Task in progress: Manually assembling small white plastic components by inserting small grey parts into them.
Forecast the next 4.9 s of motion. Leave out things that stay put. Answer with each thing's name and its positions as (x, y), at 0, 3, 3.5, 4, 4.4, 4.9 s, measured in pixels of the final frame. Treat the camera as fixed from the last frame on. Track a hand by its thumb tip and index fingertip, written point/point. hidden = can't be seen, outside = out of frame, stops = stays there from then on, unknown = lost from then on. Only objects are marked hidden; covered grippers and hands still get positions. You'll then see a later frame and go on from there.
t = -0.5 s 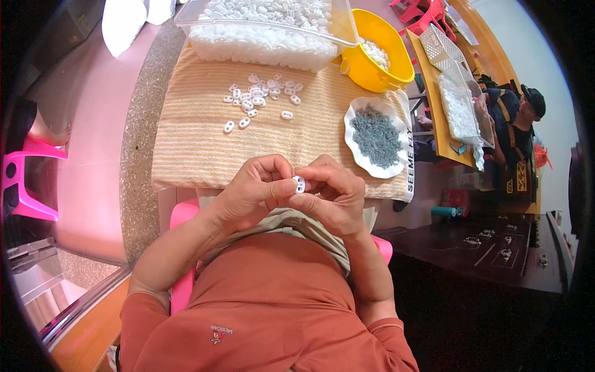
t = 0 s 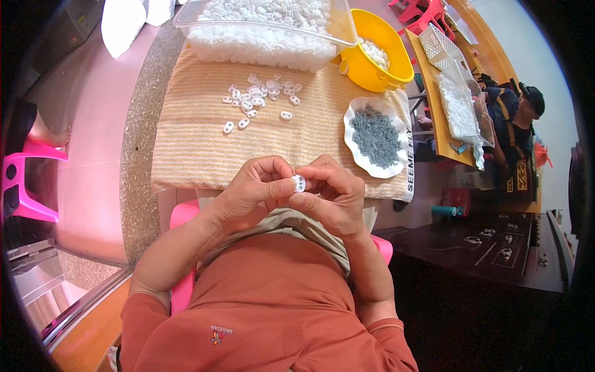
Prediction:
white oval two-hole plastic shell: (298, 183) (315, 154) (408, 106) hidden hidden hidden
right hand: (292, 200)/(296, 174) (310, 163)/(314, 148) (399, 112)/(410, 102) (326, 97)/(329, 89) (299, 105)/(302, 101) (284, 104)/(289, 101)

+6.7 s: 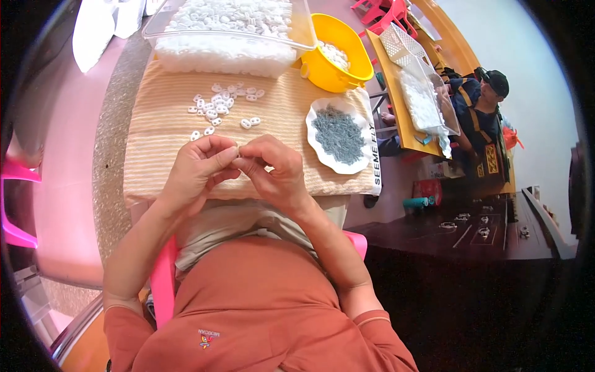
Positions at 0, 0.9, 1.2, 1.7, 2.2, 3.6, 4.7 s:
left hand: (232, 148)/(235, 146) (236, 156)/(239, 150) (240, 164)/(243, 153) (241, 157)/(243, 152) (238, 154)/(242, 153) (240, 159)/(242, 158) (241, 159)/(243, 159)
right hand: (238, 162)/(243, 154) (339, 173)/(344, 162) (335, 177)/(340, 161) (336, 174)/(340, 164) (336, 171)/(340, 167) (350, 162)/(348, 159) (339, 174)/(339, 167)

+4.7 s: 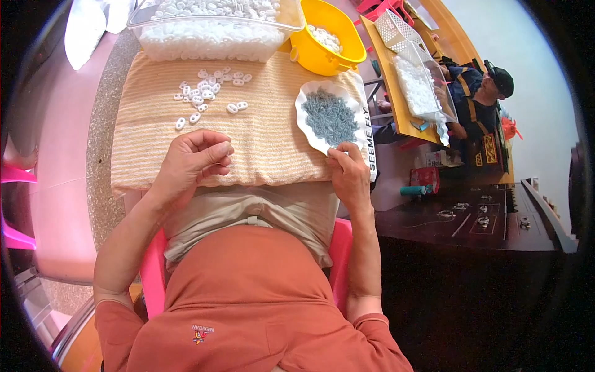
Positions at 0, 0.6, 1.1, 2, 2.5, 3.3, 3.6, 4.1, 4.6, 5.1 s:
small grey metal spring: hidden (303, 156) (289, 156) (264, 156) stops
left hand: (226, 144)/(228, 144) (238, 154)/(240, 152) (260, 156)/(264, 152) (253, 151)/(258, 147) (253, 153)/(258, 148) (254, 153)/(258, 149) (255, 156)/(259, 152) stops
right hand: (332, 160)/(332, 152) (305, 158)/(306, 155) (272, 158)/(269, 156) (267, 156)/(266, 153) (267, 157)/(265, 154) (267, 158)/(266, 155) (266, 159)/(264, 157) stops

